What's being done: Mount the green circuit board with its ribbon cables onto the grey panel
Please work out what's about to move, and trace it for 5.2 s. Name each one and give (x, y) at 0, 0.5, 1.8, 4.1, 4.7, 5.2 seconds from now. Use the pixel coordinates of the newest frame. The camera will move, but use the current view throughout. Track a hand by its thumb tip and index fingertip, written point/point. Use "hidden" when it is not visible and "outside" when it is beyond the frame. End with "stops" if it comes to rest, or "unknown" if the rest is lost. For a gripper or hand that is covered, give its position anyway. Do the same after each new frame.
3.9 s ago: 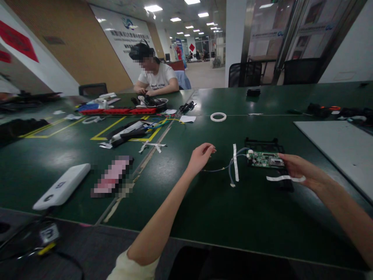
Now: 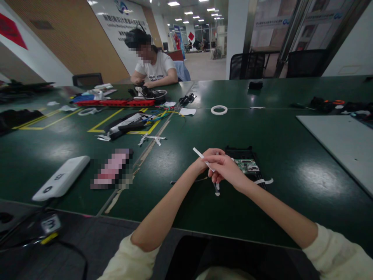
green circuit board on black bracket with cables: (246, 166) (246, 166) (246, 166) (244, 162) (246, 154) (239, 149)
grey panel: (347, 148) (347, 148) (347, 148) hidden (350, 146) (323, 150)
long white tape strip: (203, 159) (205, 160) (260, 231) (215, 163) (211, 157) (205, 155)
wavy white tape strip: (263, 181) (263, 181) (263, 181) (260, 176) (264, 167) (260, 162)
straight white tape strip: (217, 185) (218, 180) (223, 176) (218, 176) (220, 172) (216, 170)
left hand: (225, 158)/(226, 157) (227, 154)/(225, 156) (335, 227)/(337, 225) (237, 176)/(242, 145) (238, 168)/(241, 137) (234, 164)/(234, 132)
right hand: (209, 165)/(201, 159) (220, 177)/(210, 167) (319, 149)/(312, 142) unknown

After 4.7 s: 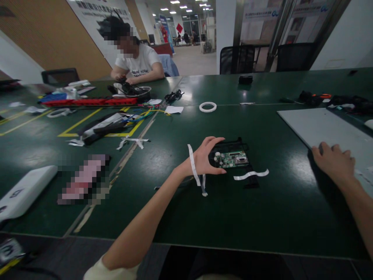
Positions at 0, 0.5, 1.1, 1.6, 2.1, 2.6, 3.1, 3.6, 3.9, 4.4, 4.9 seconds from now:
green circuit board on black bracket with cables: (233, 159) (225, 154) (221, 151) (224, 155) (230, 158) (234, 165) (238, 165) (237, 162) (238, 163) (232, 161) (232, 161)
grey panel: (338, 144) (317, 149) (274, 161) (256, 172) (246, 177) (238, 181) (236, 183) stops
long white tape strip: (194, 165) (186, 163) (181, 162) (185, 164) (190, 165) (196, 166) (201, 166) (201, 166) (201, 165) (201, 165) (182, 158)
wavy white tape strip: (251, 174) (246, 170) (243, 166) (245, 170) (250, 175) (253, 182) (255, 183) (254, 179) (255, 178) (255, 182) (255, 182)
straight white tape strip: (204, 182) (198, 180) (195, 178) (198, 179) (203, 180) (205, 183) stops
left hand: (224, 175)/(226, 140) (219, 171)/(219, 135) (215, 168)/(214, 133) (218, 170)/(217, 137) (222, 173)/(221, 135) (225, 177)/(226, 140) (228, 179)/(228, 142) (228, 178)/(227, 140) (228, 178)/(227, 138) (228, 179)/(228, 139) (212, 145)/(217, 135)

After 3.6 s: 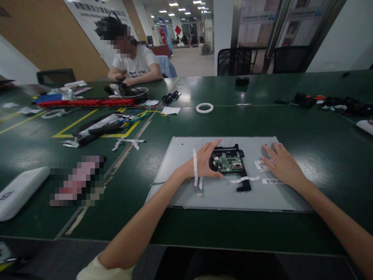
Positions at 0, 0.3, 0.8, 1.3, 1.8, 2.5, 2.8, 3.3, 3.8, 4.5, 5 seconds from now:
long white tape strip: (195, 166) (196, 166) (196, 166) (176, 158) (177, 158) (171, 157) (161, 160) (174, 156) (177, 156) (179, 157) (180, 161)
straight white tape strip: (201, 183) (201, 183) (201, 183) (201, 183) (201, 183) (200, 173) (196, 178) (199, 169) (200, 166) stops
left hand: (222, 179)/(221, 140) (222, 179)/(222, 139) (222, 179)/(222, 140) (206, 146)/(212, 136) (203, 156)/(207, 150) (202, 159)/(202, 159) (197, 174)/(198, 171) (201, 153)/(199, 152) (202, 157)/(198, 152) (201, 160)/(200, 152) (199, 161)/(201, 149)
right hand: (265, 159)/(265, 147) (264, 159)/(265, 147) (265, 159)/(265, 147) (265, 160)/(265, 148) (271, 156)/(264, 147) (217, 176)/(210, 168) (216, 176)/(209, 167) (215, 175)/(209, 164) (211, 187)/(202, 180) (206, 187)/(201, 181) (207, 188)/(200, 182)

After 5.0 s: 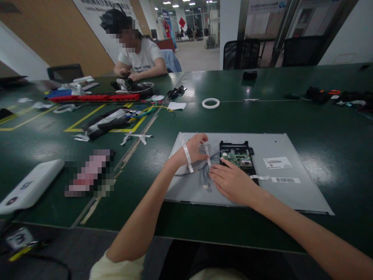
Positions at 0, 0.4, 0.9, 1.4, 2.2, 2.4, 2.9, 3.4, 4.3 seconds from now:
long white tape strip: (188, 156) (190, 156) (188, 153) (200, 165) (218, 148) (249, 133) (248, 142) (253, 149) (252, 148)
left hand: (207, 156)/(209, 144) (207, 155)/(210, 154) (204, 149)/(204, 149) (220, 148)/(220, 147) (203, 134)/(201, 134) (202, 134)/(204, 134) (227, 147)/(231, 137) (243, 147)/(247, 139) (241, 152)/(245, 145)
right hand: (216, 184)/(208, 177) (216, 185)/(208, 180) (217, 195)/(214, 192) (224, 172)/(221, 168) (234, 161)/(235, 158) (257, 140)/(257, 139) (256, 145)/(254, 143) (257, 148)/(257, 144) (259, 148)/(259, 143)

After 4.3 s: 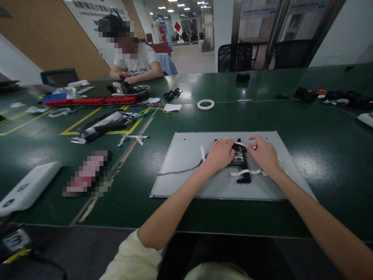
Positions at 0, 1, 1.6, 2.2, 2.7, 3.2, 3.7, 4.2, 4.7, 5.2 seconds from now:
wavy white tape strip: (245, 171) (245, 171) (243, 170) (244, 169) (245, 161) (247, 160) (247, 167) stops
left hand: (232, 149)/(236, 143) (230, 144)/(232, 138) (238, 158)/(243, 161) (241, 164)/(252, 165) (245, 153)/(250, 159) (246, 163)/(247, 164) (245, 169)/(244, 175) (238, 170)/(240, 176) (238, 170)/(238, 169) (237, 167)/(237, 166)
right hand: (249, 145)/(249, 140) (258, 155)/(255, 156) (251, 172)/(252, 172) (256, 166)/(251, 165) (253, 159)/(246, 154) (252, 162)/(248, 164) (254, 167)/(254, 170) (256, 168)/(256, 172) stops

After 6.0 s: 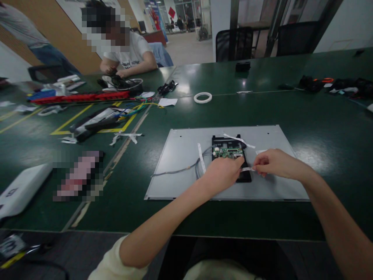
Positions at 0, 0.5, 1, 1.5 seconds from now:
left hand: (240, 169)/(239, 166) (240, 170)/(239, 167) (239, 169)/(237, 168) (233, 163)/(232, 162)
right hand: (256, 169)/(256, 173) (254, 169)/(256, 174) (253, 169)/(266, 173) (259, 152)/(256, 139)

